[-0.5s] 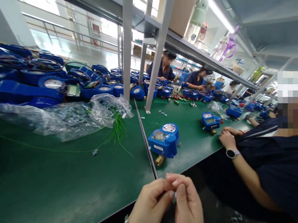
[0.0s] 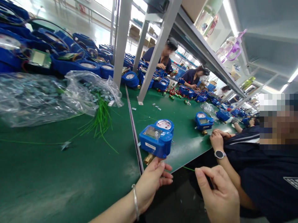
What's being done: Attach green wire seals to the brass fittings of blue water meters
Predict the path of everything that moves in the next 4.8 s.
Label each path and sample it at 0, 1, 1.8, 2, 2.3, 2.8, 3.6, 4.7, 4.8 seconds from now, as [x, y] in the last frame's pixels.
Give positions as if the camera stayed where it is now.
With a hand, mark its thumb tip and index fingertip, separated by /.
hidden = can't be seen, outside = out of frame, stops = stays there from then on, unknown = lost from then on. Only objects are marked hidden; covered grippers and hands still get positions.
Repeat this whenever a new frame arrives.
green wire seal with pale blue lock: [194, 170] [180, 161] [188, 166] [180, 168] [180, 172] [179, 177] [177, 174] [175, 176] [173, 175]
left hand: [166, 164]/[167, 161] [163, 162]/[166, 165] [163, 162]/[166, 165] [164, 162]/[167, 165] [165, 177]/[163, 189] [158, 192]/[156, 209] [169, 175]/[167, 182] stops
right hand: [197, 175]/[196, 175] [183, 162]/[184, 166] [177, 157]/[177, 162] [171, 158]/[172, 163] [173, 164]/[170, 156] [176, 178]/[178, 170] [178, 182]/[180, 169] [173, 186]/[178, 168] [173, 185]/[179, 166]

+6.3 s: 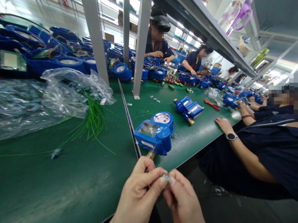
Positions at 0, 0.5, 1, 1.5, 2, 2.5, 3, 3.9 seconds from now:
green wire seal with pale blue lock: [167, 178] [166, 179] [164, 183] [164, 186] [165, 181] [165, 177] [165, 174] [161, 169]
left hand: [166, 179]/[167, 194] [166, 177]/[169, 190] [163, 180]/[159, 200] [164, 173]/[163, 193] [166, 168]/[164, 188] [166, 165]/[164, 184] [165, 164]/[162, 182] [160, 161]/[160, 177]
right hand: [170, 179]/[166, 194] [169, 179]/[165, 194] [168, 194]/[161, 194] [165, 192]/[161, 186] [168, 188]/[164, 181] [167, 182]/[164, 177] [167, 179]/[162, 179] [163, 169]/[158, 177]

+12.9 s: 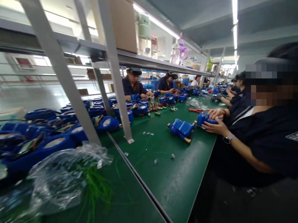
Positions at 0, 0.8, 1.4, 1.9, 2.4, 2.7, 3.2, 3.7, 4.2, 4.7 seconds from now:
blue water meter with brass fittings: [182, 129] [182, 129] [181, 131] [178, 158] [173, 174] [172, 170] stops
green wire seal with pale blue lock: [173, 156] [173, 156] [173, 156] [145, 182] [128, 201] [186, 222] [229, 182] [195, 222] [188, 175] [187, 177]

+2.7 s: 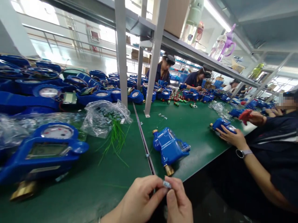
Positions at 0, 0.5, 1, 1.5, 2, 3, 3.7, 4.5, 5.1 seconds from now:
green wire seal with pale blue lock: [167, 185] [218, 180] [174, 190] [183, 156] [181, 157] [182, 160] [181, 157] [180, 159] [171, 161]
left hand: [165, 190]/[168, 196] [161, 188]/[161, 195] [165, 187]/[164, 196] [159, 162]/[164, 161] [161, 163]/[166, 161] stops
right hand: [171, 193]/[166, 182] [218, 183]/[211, 171] [177, 191]/[175, 190] [183, 157]/[181, 156] [180, 157]/[179, 157] [181, 159]/[180, 159] [179, 156]/[178, 156] [179, 158]/[178, 158] [173, 160]/[170, 159]

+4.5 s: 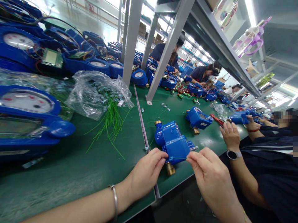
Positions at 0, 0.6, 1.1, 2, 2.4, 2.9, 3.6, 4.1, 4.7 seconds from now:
green wire seal with pale blue lock: [185, 159] [173, 158] [194, 183] [181, 182] stops
left hand: [164, 160]/[170, 159] [165, 161]/[170, 159] [151, 203]/[152, 222] [170, 174]/[168, 184] [168, 177]/[169, 188] [169, 176]/[168, 187] [169, 178]/[167, 188] [169, 178]/[168, 190] [177, 179]/[178, 175]
right hand: [191, 160]/[188, 159] [179, 160]/[175, 158] [190, 183]/[190, 178] [191, 191]/[184, 177] [190, 195]/[183, 178] [190, 196]/[184, 179] [188, 196]/[183, 180] [187, 196]/[183, 180] [180, 199]/[190, 168]

